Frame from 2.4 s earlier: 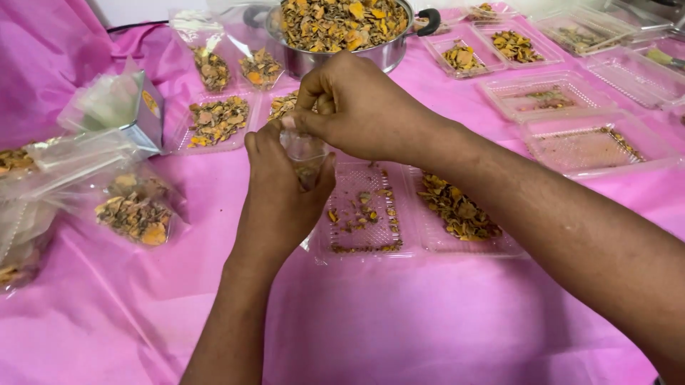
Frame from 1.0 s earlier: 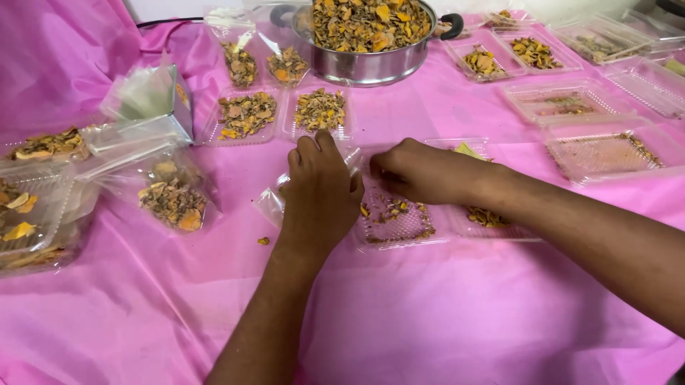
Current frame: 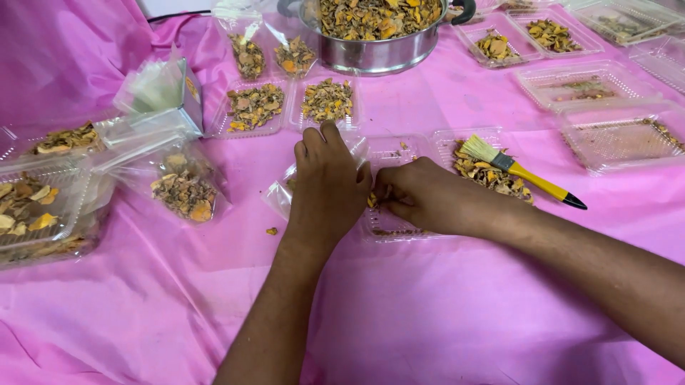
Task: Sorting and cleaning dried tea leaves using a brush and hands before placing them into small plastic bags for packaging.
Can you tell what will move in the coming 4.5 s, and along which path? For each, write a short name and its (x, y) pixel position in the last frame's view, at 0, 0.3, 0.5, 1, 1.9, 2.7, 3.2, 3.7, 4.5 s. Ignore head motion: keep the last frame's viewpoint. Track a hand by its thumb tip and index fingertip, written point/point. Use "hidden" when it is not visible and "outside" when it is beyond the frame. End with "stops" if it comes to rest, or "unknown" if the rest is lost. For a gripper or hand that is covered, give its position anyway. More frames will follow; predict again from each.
small clear zip bag of dried leaves: (310, 184) (306, 184) (307, 182) (308, 183) (341, 165) (318, 183) (313, 187) stops
left hand: (367, 169)/(330, 132) (366, 172)/(330, 135) (367, 170)/(331, 133) (367, 172)/(330, 133) (392, 164)/(348, 113) (374, 179)/(346, 139) (368, 178)/(339, 147) (371, 177)/(341, 146) (373, 170)/(344, 155)
right hand: (388, 209)/(378, 199) (405, 213)/(397, 185) (381, 224)/(378, 205) (376, 222)/(372, 218) (370, 131)/(368, 129) (422, 179)/(408, 162) (436, 170)/(424, 164) (443, 203)/(437, 209) (543, 201)/(552, 192)

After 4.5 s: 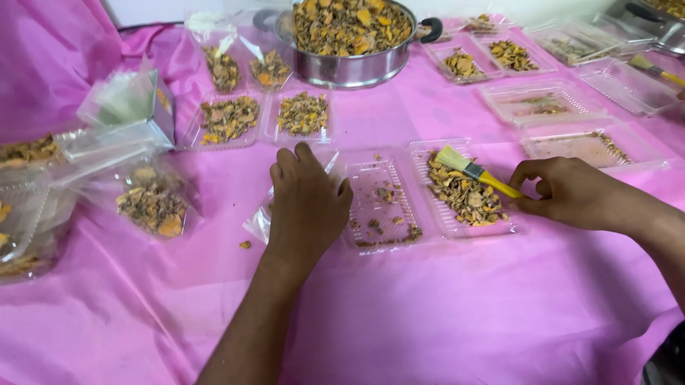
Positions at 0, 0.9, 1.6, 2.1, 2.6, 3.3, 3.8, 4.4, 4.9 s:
yellow-handled brush: (489, 179) (423, 199) (395, 149) (410, 209) (430, 187) (410, 205) (403, 196) (436, 197) (436, 195)
right hand: (504, 208)/(512, 200) (457, 206)/(427, 188) (414, 162)/(396, 162) (443, 211)/(401, 202) (447, 194)/(418, 192) (408, 217)/(411, 232) (409, 194)/(405, 215) (425, 183)/(429, 205) (435, 181)/(429, 200)

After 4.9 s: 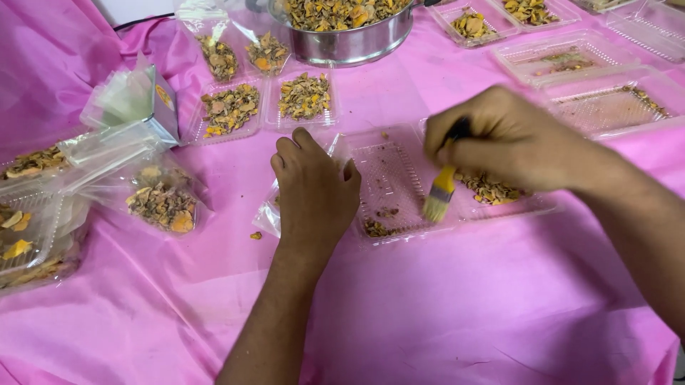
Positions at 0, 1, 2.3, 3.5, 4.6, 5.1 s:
yellow-handled brush: (446, 173) (418, 206) (497, 167) stops
left hand: (346, 165)/(319, 153) (345, 168)/(316, 150) (346, 170)/(310, 149) (342, 174)/(308, 153) (344, 177)/(308, 154) (344, 170)/(303, 142)
right hand: (445, 157)/(440, 178) (428, 212)/(402, 212) (387, 244)/(364, 231) (377, 248)/(357, 254) (380, 248)/(387, 256) (384, 229)/(367, 232)

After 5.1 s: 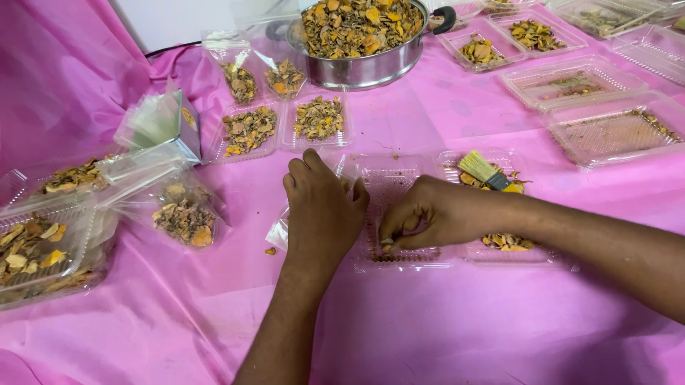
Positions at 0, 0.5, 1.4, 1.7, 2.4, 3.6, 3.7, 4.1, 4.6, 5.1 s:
small clear zip bag of dried leaves: (306, 207) (339, 183) (322, 198) (321, 198) (322, 199) (276, 155) (252, 154) (240, 159) (283, 156) (273, 159)
small orange-brown dried leaf piece: (270, 251) (270, 251) (270, 251) (270, 251) (270, 251) hidden hidden (281, 252) (285, 106) hidden
left hand: (356, 189)/(318, 162) (380, 186)/(332, 141) (374, 185)/(331, 147) (372, 185)/(330, 149) (373, 187)/(331, 151) (324, 152)/(226, 108) (296, 151)/(200, 103) (281, 155)/(187, 110) (316, 159)/(247, 119) (310, 162)/(239, 129)
right hand: (394, 247)/(377, 249) (368, 158)/(352, 149) (398, 243)/(380, 241) (400, 267)/(367, 258) (391, 270)/(374, 276) (334, 174)/(325, 176) (315, 203)/(299, 206) (275, 247)/(284, 246) (278, 93)/(279, 97) (341, 155)/(334, 155)

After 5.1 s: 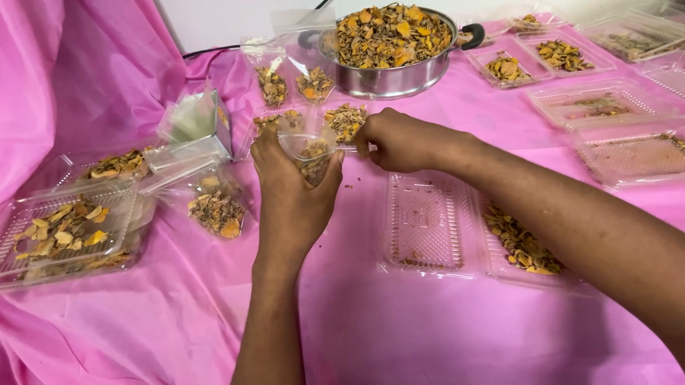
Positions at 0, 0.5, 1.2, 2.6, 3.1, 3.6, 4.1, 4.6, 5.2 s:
small clear zip bag of dried leaves: (309, 157) (313, 158) (319, 159) (335, 166) stops
open clear clamshell tray with dried leaves: (472, 222) (497, 223) (507, 223) stops
left hand: (343, 162)/(281, 127) (344, 164)/(284, 130) (347, 165)/(288, 131) (361, 170)/(305, 133) stops
right hand: (369, 159)/(361, 158) (403, 185)/(403, 185) (414, 161)/(423, 160) (409, 134)/(411, 141) (385, 159)/(387, 173) (400, 173)/(406, 158) (392, 98)/(387, 105) (381, 136)/(356, 143) (399, 145)/(401, 157)

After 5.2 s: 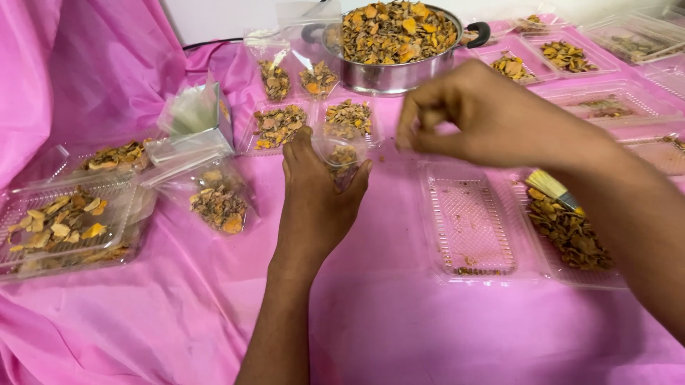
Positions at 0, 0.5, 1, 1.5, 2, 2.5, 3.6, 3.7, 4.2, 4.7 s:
small clear zip bag of dried leaves: (341, 161) (342, 162) (344, 163) (344, 163) (343, 165) (344, 163) (370, 185) (380, 195) (382, 222) (383, 210)
left hand: (367, 169)/(311, 126) (372, 171)/(316, 133) (369, 168)/(315, 133) (370, 170)/(314, 133) (370, 171)/(314, 132) (369, 171)/(315, 132) (346, 157)/(348, 155) (344, 148)/(352, 166) (347, 153)/(355, 171) (352, 162)/(354, 175)
right hand: (412, 142)/(413, 154) (403, 155)/(392, 160) (391, 174)/(392, 175) (363, 181)/(378, 184) (360, 187)/(374, 194) (378, 160)/(378, 159) (391, 166)/(366, 153) (404, 164)/(374, 138) (399, 215)/(387, 211) (455, 182)/(412, 152)

